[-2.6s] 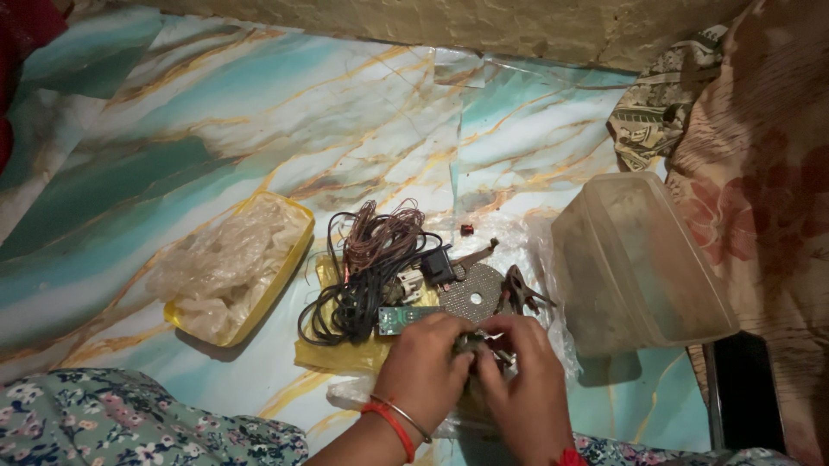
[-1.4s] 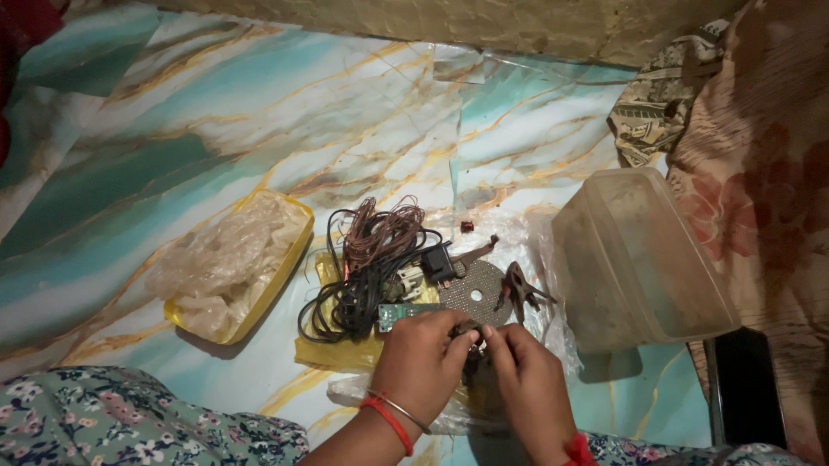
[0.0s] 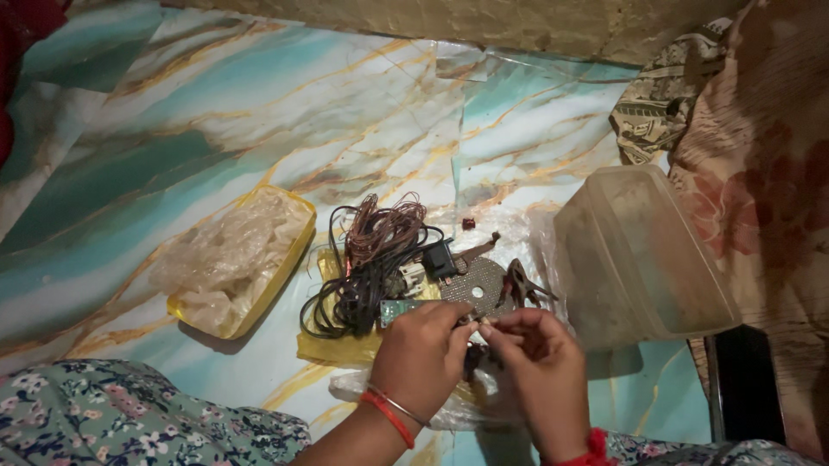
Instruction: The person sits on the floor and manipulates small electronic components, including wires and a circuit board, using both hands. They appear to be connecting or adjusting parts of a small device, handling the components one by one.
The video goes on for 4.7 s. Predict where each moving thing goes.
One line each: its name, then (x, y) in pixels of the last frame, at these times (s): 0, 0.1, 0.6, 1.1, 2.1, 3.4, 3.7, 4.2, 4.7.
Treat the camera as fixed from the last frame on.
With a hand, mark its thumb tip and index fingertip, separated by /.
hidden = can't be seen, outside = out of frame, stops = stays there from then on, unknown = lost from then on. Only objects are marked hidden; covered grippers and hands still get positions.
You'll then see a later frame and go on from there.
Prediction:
small metal threaded fitting: (471, 317) (471, 318) (470, 321) (468, 320) (469, 316) (472, 314) (475, 316) (467, 320) (449, 310)
left hand: (470, 326)/(468, 310) (470, 324)/(466, 310) (468, 327)/(466, 313) (469, 328)/(465, 315) (470, 322)/(465, 307) (470, 321)/(471, 307) (471, 322)/(472, 305) (470, 326)/(465, 313) (456, 313)/(450, 304)
right hand: (492, 331)/(502, 321) (490, 332)/(507, 326) (484, 340)/(503, 317) (489, 324)/(474, 342) (511, 326)/(489, 333) (512, 321)/(492, 324) (512, 320)/(489, 347) (492, 330)/(479, 355) (496, 354)/(493, 336)

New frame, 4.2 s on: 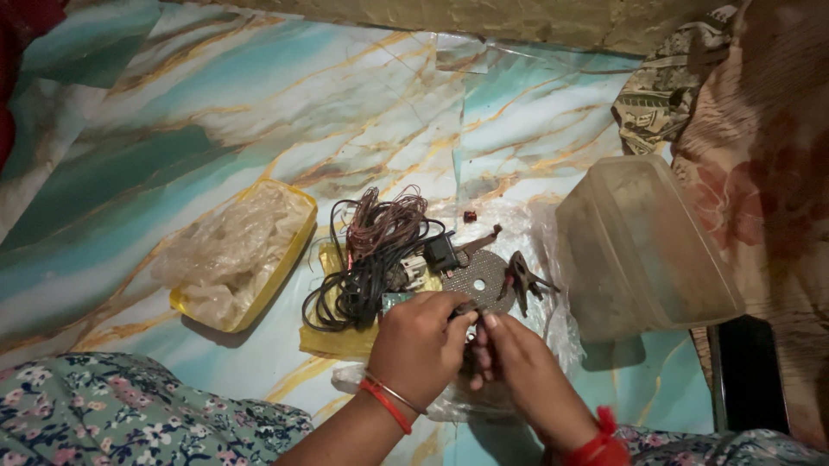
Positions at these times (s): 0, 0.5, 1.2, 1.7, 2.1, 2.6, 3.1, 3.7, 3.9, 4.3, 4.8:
small metal threaded fitting: (466, 309) (449, 299) (447, 297) (441, 299) (436, 293) (447, 315) (437, 324) (438, 335) stops
small metal nut: (484, 315) (489, 324) (490, 318) (498, 323) (522, 315) (528, 311) (550, 310) hidden hidden hidden hidden
left hand: (470, 315)/(464, 302) (456, 302)/(449, 293) (462, 303)/(456, 292) (455, 302)/(455, 292) (448, 296)/(447, 284) (459, 327)/(454, 296) (447, 332)/(444, 300) (439, 378)/(446, 368) (430, 382)/(440, 358) (421, 395)/(434, 367) (428, 383)/(429, 344)
right hand: (492, 319)/(479, 344) (496, 343)/(493, 325) (491, 328)/(485, 315) (500, 326)/(499, 325) (527, 318)/(522, 312) (534, 313)/(528, 309) (550, 320)/(548, 310) (508, 347)/(513, 324) (510, 349)/(515, 323) (515, 317)/(526, 292) (533, 300)/(533, 281)

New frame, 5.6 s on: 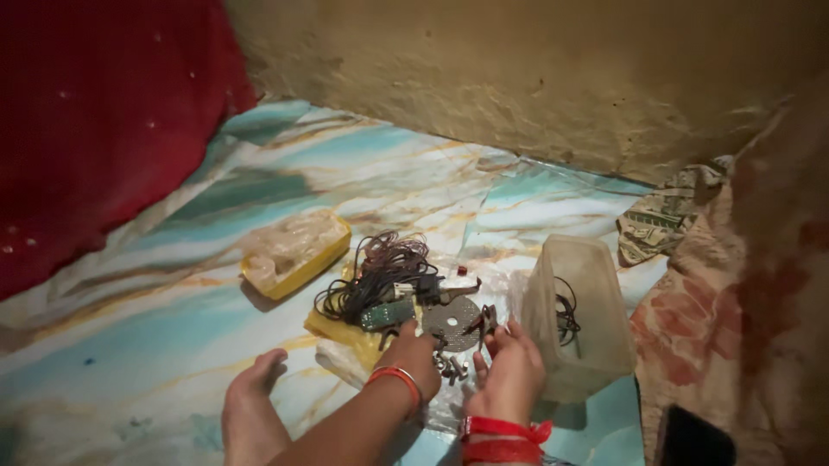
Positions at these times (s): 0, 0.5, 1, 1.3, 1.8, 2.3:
left hand: (427, 372)/(436, 346) (407, 364)/(412, 346) (406, 388)/(407, 366) (399, 376)/(398, 356) (400, 353)/(401, 335) (387, 337)/(396, 313)
right hand: (501, 334)/(508, 321) (490, 346)/(494, 333) (470, 330)/(471, 316) (465, 325)/(465, 318) (504, 365)/(513, 350) (493, 366)/(510, 337)

